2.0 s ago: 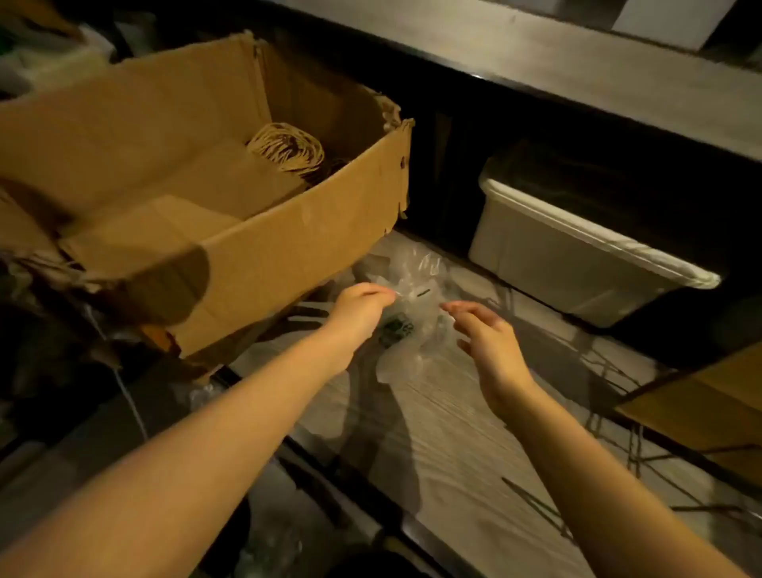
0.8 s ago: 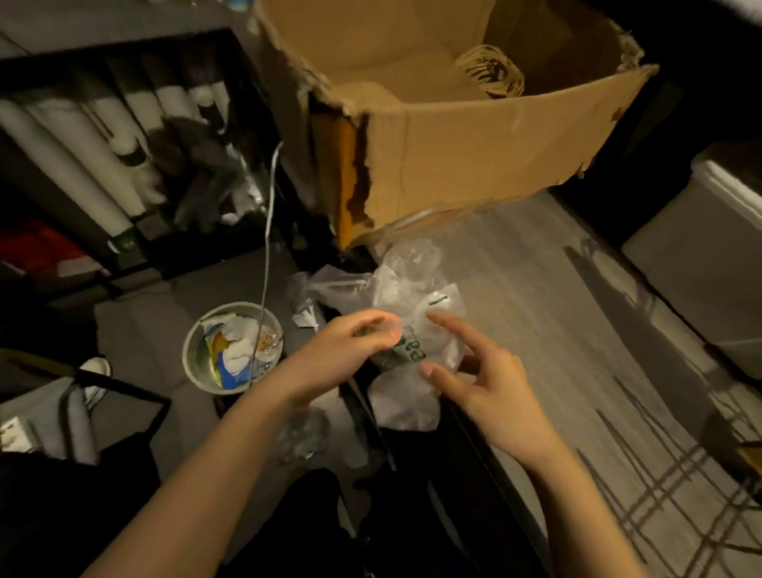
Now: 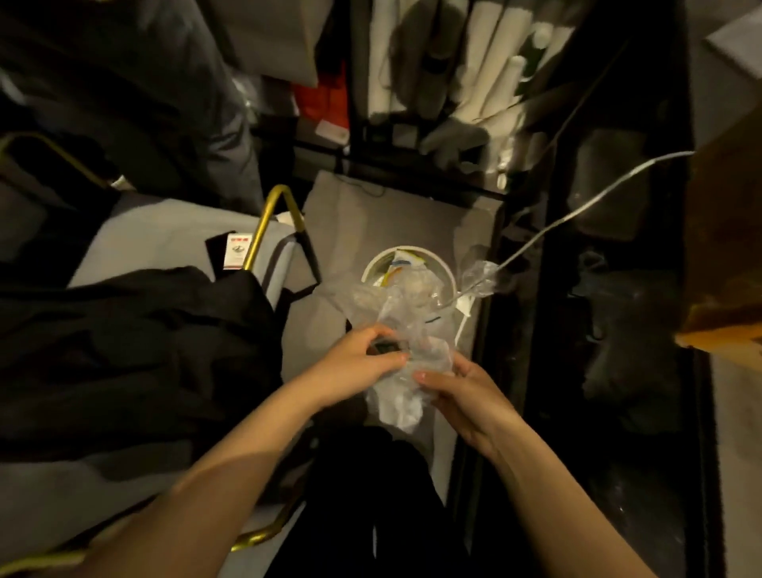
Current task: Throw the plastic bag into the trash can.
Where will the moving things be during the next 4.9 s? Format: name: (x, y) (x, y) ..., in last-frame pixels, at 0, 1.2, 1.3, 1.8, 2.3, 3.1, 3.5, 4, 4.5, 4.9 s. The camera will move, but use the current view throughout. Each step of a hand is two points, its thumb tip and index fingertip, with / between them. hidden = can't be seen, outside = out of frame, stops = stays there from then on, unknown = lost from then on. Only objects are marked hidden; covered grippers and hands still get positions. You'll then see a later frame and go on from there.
clear plastic bag with green print: (402, 343) (422, 294) (422, 294) (422, 294) (422, 294) (422, 294) (422, 294) (422, 294) hidden hidden
crumpled clear plastic bag: (396, 393) (396, 393) (396, 393) (395, 390) (402, 391) (398, 308) (399, 294) (392, 285) (407, 293) (407, 293)
left hand: (409, 353)/(409, 340) (395, 347)/(401, 344) (397, 351)/(402, 350) (390, 389)/(369, 378) (397, 388)/(394, 387) (394, 303)/(391, 306) (378, 283)/(388, 285) (369, 281)/(374, 272) (390, 278)/(393, 262) (466, 172)/(470, 142)
right hand: (409, 378)/(406, 348) (429, 340)/(426, 341) (427, 354)/(424, 355) (406, 406)/(427, 387) (409, 381)/(412, 378) (398, 319)/(404, 302) (409, 300)/(409, 295) (394, 305)/(411, 284) (404, 269)/(422, 248) (478, 164)/(502, 114)

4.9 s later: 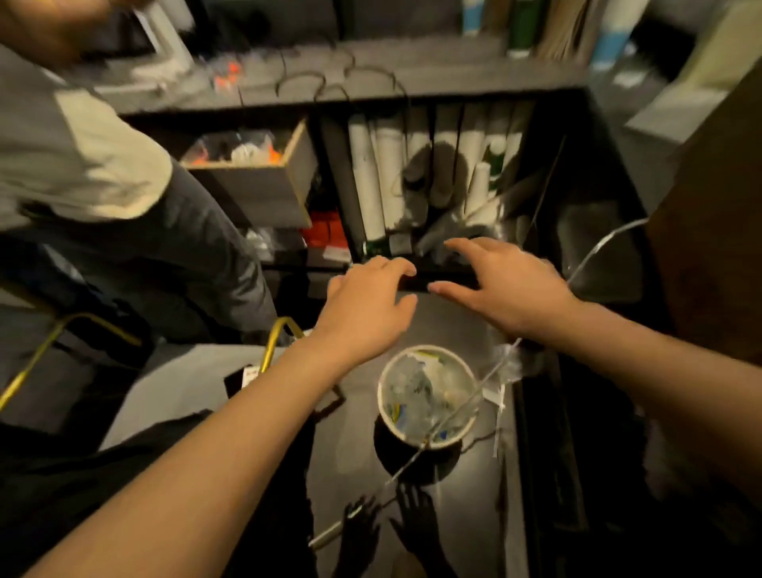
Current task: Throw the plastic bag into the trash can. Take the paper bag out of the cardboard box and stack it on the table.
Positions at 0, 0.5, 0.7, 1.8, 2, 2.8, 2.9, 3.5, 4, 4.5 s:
left hand: (416, 290)/(417, 262) outside outside outside outside outside outside outside unknown
right hand: (423, 283)/(439, 235) outside unknown

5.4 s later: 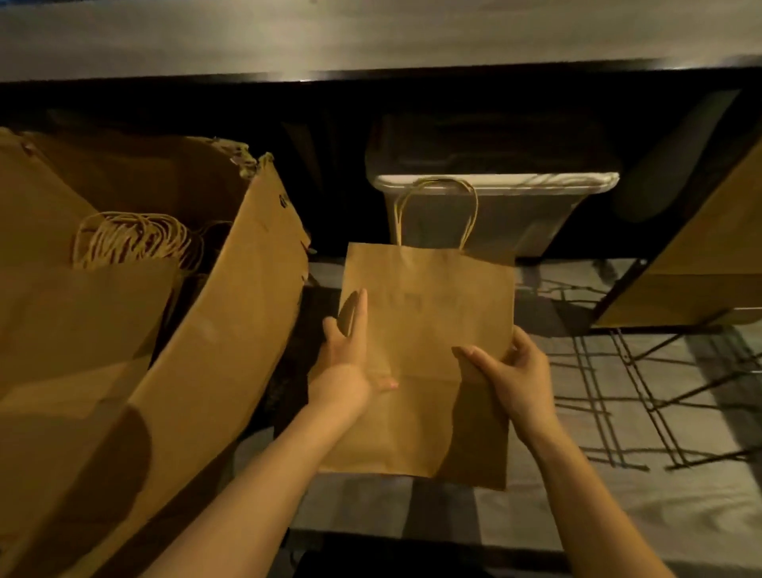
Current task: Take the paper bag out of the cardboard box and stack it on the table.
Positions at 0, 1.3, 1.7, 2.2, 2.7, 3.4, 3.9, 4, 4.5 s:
brown paper bag with handles: (425, 364) (347, 427) (347, 427) (347, 427) (347, 427) (347, 427) (347, 427) (347, 427) hidden
brown paper bag with handles: (71, 358) (71, 358) (71, 358) (71, 358) (57, 398) (37, 311) (305, 269) (365, 293) (396, 381)
left hand: (393, 377)/(358, 286) (15, 223)/(50, 155) outside (45, 332)/(58, 296) (32, 354)/(2, 303) outside (207, 285)/(139, 142) (281, 318)/(239, 191) (335, 395)/(325, 340)
right hand: (459, 344)/(480, 321) (82, 204)/(122, 192) (5, 273)/outside (143, 355)/(101, 256) outside outside/(36, 137) (405, 176)/(423, 137) (427, 221)/(464, 178) (421, 353)/(475, 299)

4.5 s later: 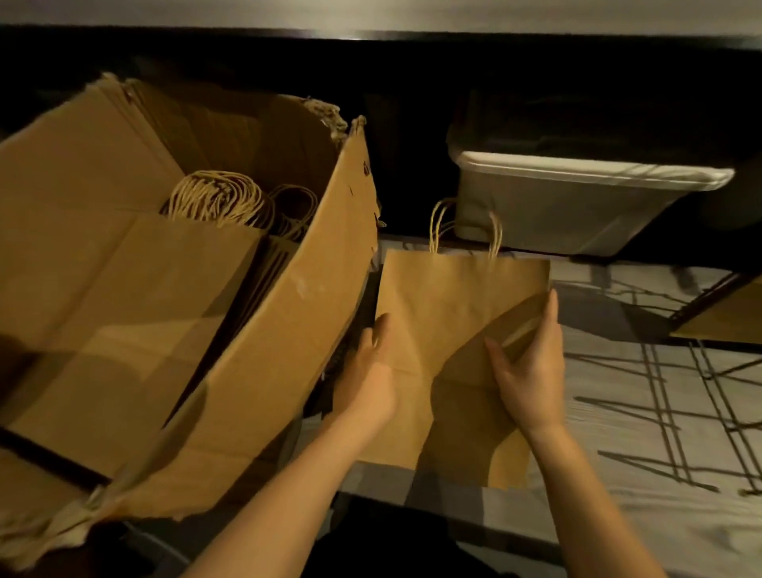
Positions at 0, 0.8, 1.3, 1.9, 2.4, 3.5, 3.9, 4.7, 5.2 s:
brown paper bag with handles: (455, 364) (435, 377) (415, 381) stops
brown paper bag with handles: (137, 334) (137, 334) (137, 334) (137, 334) (137, 334) (117, 341) (72, 340) (99, 212) (493, 253)
left hand: (395, 369)/(388, 314) (413, 343)/(409, 300) (248, 23)/outside (120, 225)/(127, 216) (150, 254)/(155, 250) (206, 310)/(168, 251) (143, 260)/(158, 290) (252, 242)/(244, 151) (440, 301)/(420, 139)
right hand: (486, 338)/(551, 290) (474, 321)/(504, 293) (278, 104)/(294, 95) (180, 260)/(139, 170) (214, 287)/(196, 217) (150, 171)/(184, 174) (136, 170)/(179, 179) (262, 165)/(230, 161) (585, 201)/(558, 200)

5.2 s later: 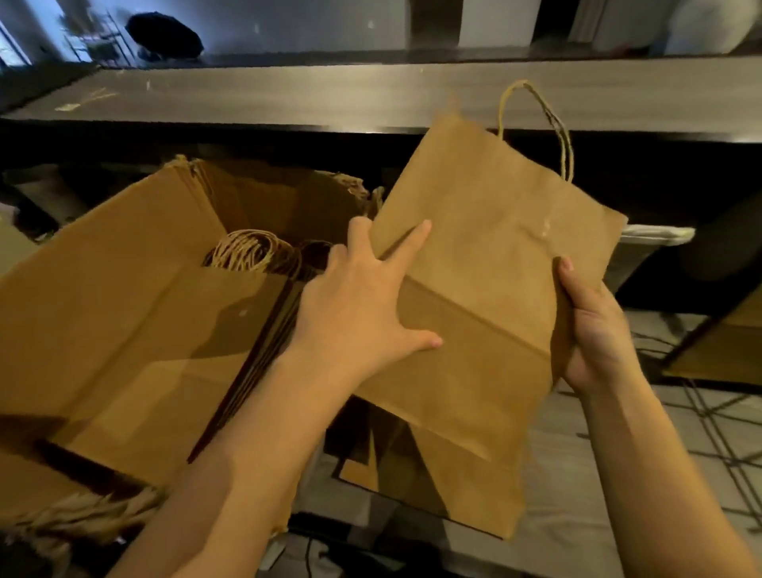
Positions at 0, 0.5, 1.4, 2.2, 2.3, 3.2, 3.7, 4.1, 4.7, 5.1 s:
brown paper bag with handles: (488, 292) (467, 388) (420, 423) stops
brown paper bag with handles: (173, 369) (173, 369) (173, 369) (173, 369) (173, 369) (195, 376) (190, 344) (207, 320) (207, 316) (175, 288)
left hand: (447, 331)/(429, 207) (390, 413)/(416, 335) (469, 410)/(447, 363) (166, 259)/(155, 223) (178, 286)/(169, 253) (202, 313)/(198, 281) (167, 289)/(133, 266) (151, 274)/(131, 284) (106, 262)/(126, 284) (99, 261)/(125, 274)
right hand: (560, 252)/(542, 252) (500, 361)/(559, 318) (466, 374)/(465, 358) (169, 276)/(152, 188) (193, 307)/(170, 220) (218, 283)/(171, 225) (204, 230)/(165, 177) (237, 183)/(222, 181) (262, 195)/(296, 179) (149, 257)/(150, 228)

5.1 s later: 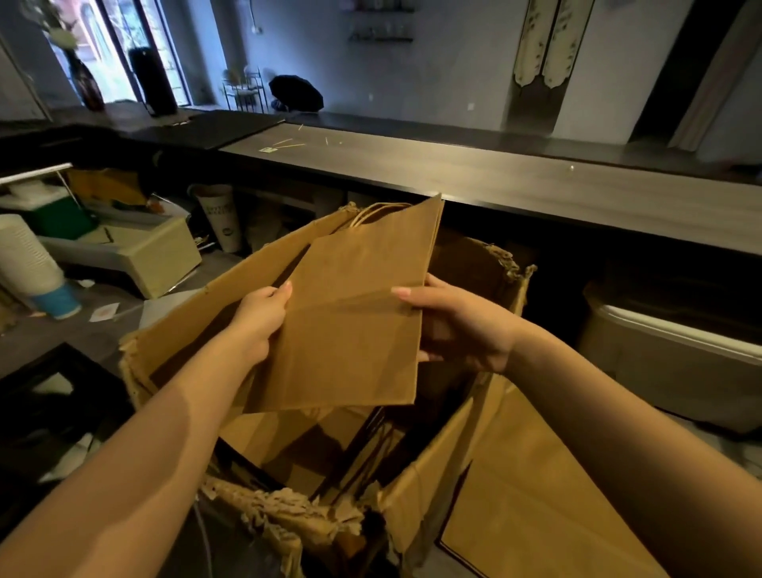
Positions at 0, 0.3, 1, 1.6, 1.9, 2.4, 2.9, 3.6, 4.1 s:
brown paper bag with handles: (351, 316) (423, 289) (660, 385) (567, 501) (560, 493) (555, 511) stops
left hand: (294, 279)/(303, 293) (352, 256)/(349, 269) (571, 397)/(567, 315) (485, 481)/(479, 440) (495, 485)/(475, 442) (555, 493)/(533, 441) (561, 333)/(571, 320) (348, 317)/(347, 320) (361, 344)/(356, 342)
right hand: (388, 294)/(376, 268) (473, 292)/(467, 238) (675, 432)/(722, 409) (608, 543)/(638, 499) (598, 520)/(636, 505) (614, 513)/(627, 482) (541, 284)/(522, 283) (380, 307)/(381, 278) (391, 354)/(379, 306)

